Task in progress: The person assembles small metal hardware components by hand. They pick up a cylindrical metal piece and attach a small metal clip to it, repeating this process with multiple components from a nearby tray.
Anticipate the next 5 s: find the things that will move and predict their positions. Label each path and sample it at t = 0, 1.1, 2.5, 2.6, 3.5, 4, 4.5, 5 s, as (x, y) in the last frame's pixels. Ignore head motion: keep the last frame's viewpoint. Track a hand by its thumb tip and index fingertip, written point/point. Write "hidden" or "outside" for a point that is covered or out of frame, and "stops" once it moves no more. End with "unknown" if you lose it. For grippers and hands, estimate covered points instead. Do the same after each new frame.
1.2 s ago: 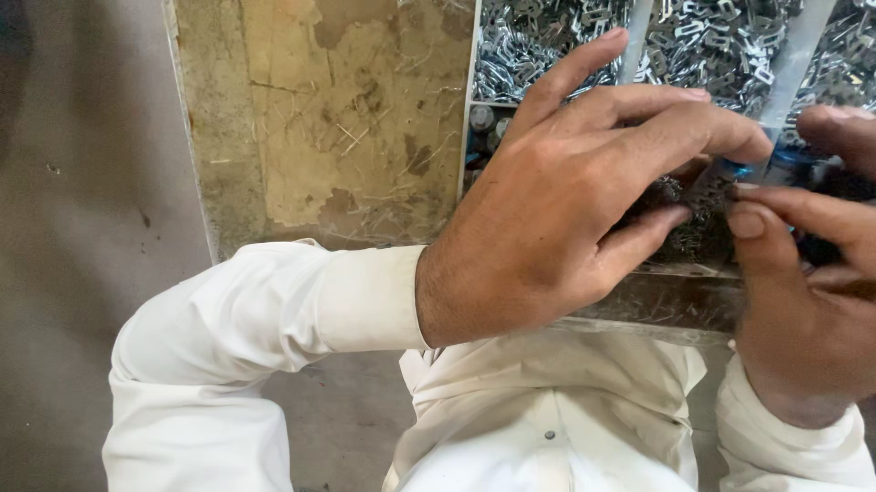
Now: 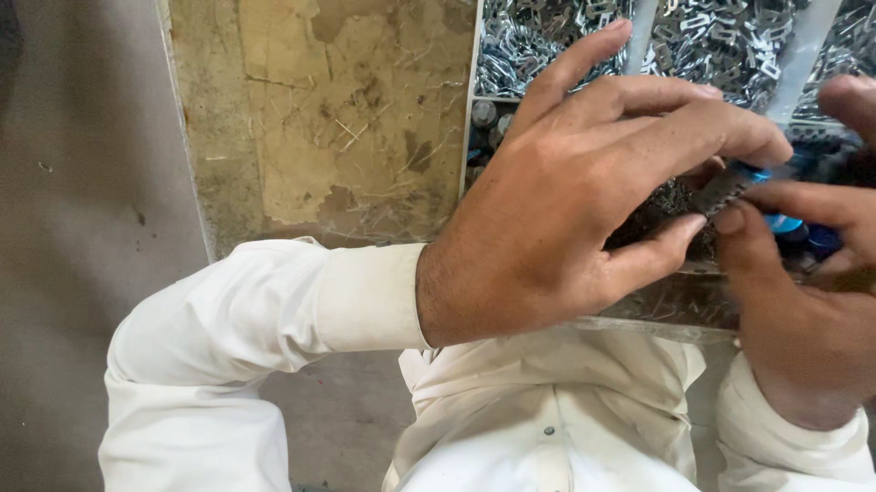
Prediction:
grey lock cylinder with blue cap: (725, 189) (729, 206) (727, 211) (726, 211) (736, 207) (611, 483) (629, 454) (649, 457)
left hand: (686, 234)/(771, 151) (689, 243)/(776, 170) (708, 246)/(765, 158) (710, 246)/(766, 159) (682, 249)/(762, 181) outside/(609, 453) (622, 490)/(632, 430) outside/(655, 431)
right hand: (727, 221)/(750, 212) (758, 235)/(769, 233) (766, 233)/(769, 220) (766, 220)/(768, 216) (766, 241)/(774, 211) outside outside outside

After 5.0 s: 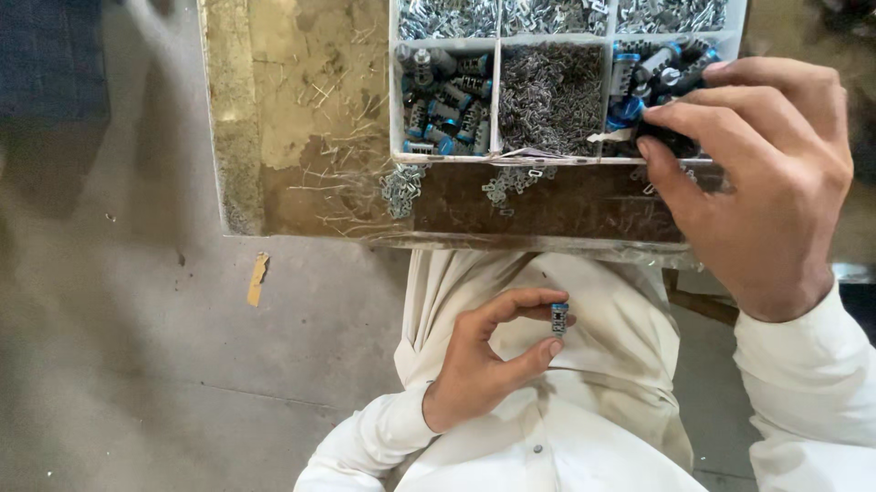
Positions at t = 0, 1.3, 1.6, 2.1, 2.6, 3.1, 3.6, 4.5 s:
grey lock cylinder with blue cap: (558, 318) (525, 271) (532, 280) (538, 278) (544, 274) (542, 271) (542, 277) (550, 276)
bunch of black-headed keys: (664, 134) (653, 149) stops
left hand: (559, 348)/(561, 298) (529, 300)/(524, 250) (529, 305)/(530, 256) (536, 305)/(537, 255) (542, 301)/(542, 255) (541, 300)/(540, 251) (540, 303)/(541, 255) (548, 303)/(550, 256)
right hand: (656, 136)/(665, 119) (551, 278)/(560, 262) (549, 282)/(553, 268) (602, 271)/(593, 247) (609, 255)/(616, 229) (574, 279)/(583, 265) (556, 276)/(562, 264) (631, 248)/(645, 220)

